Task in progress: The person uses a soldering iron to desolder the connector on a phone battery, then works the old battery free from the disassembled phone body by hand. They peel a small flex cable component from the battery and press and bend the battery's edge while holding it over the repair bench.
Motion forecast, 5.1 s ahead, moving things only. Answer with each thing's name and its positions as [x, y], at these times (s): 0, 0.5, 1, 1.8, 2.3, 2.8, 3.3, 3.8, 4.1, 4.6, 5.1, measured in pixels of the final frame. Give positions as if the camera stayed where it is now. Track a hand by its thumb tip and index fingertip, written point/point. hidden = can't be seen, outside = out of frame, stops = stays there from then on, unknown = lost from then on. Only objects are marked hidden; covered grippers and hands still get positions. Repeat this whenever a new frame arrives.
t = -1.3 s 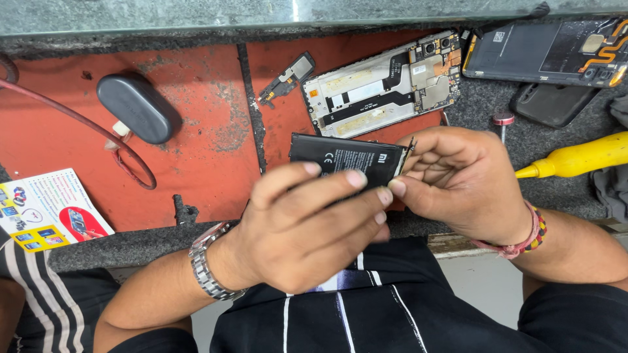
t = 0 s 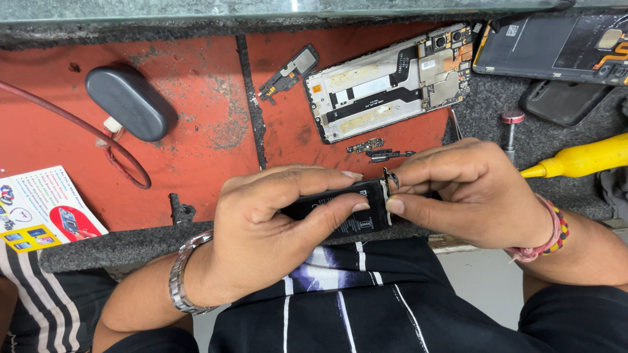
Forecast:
left hand: [353, 205]/[349, 178] [355, 214]/[357, 169] [357, 216]/[369, 179] [358, 216]/[363, 177] [356, 212]/[353, 178] [354, 205]/[357, 169] [358, 213]/[361, 166] [357, 212]/[362, 162] [353, 209]/[362, 172] [353, 204]/[359, 159] [353, 205]/[361, 165]
right hand: [397, 209]/[391, 192] [394, 211]/[387, 197] [393, 217]/[382, 203] [390, 225]/[385, 208] [388, 216]/[387, 204] [383, 203]/[389, 187] [389, 205]/[389, 195] [388, 205]/[384, 196] [388, 200]/[377, 193] [392, 192]/[375, 184] [390, 200]/[378, 188]

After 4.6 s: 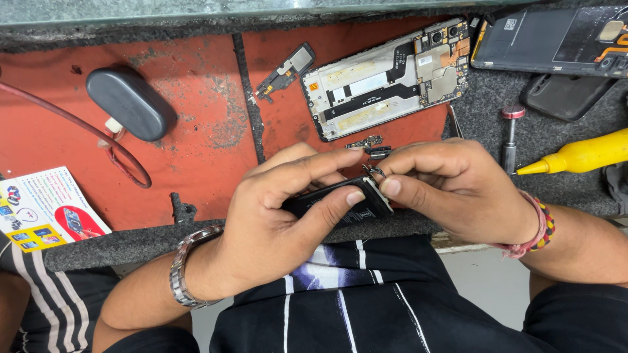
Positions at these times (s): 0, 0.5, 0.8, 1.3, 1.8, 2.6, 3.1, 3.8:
black phone battery: [336, 204] [338, 207] [328, 214] [340, 210] [341, 221] [343, 215] [348, 195] [388, 117]
left hand: [353, 199]/[359, 154] [354, 200]/[360, 160] [338, 167]/[356, 158] [354, 204]/[377, 212] [349, 196]/[361, 238] [349, 188]/[370, 220] [352, 165]/[380, 188] [407, 137]/[390, 133]
right hand: [393, 187]/[375, 180] [391, 195]/[379, 184] [392, 193]/[401, 174] [386, 203]/[387, 178] [397, 205]/[388, 184] [396, 193]/[387, 177] [400, 176]/[390, 158] [437, 87]/[435, 76]

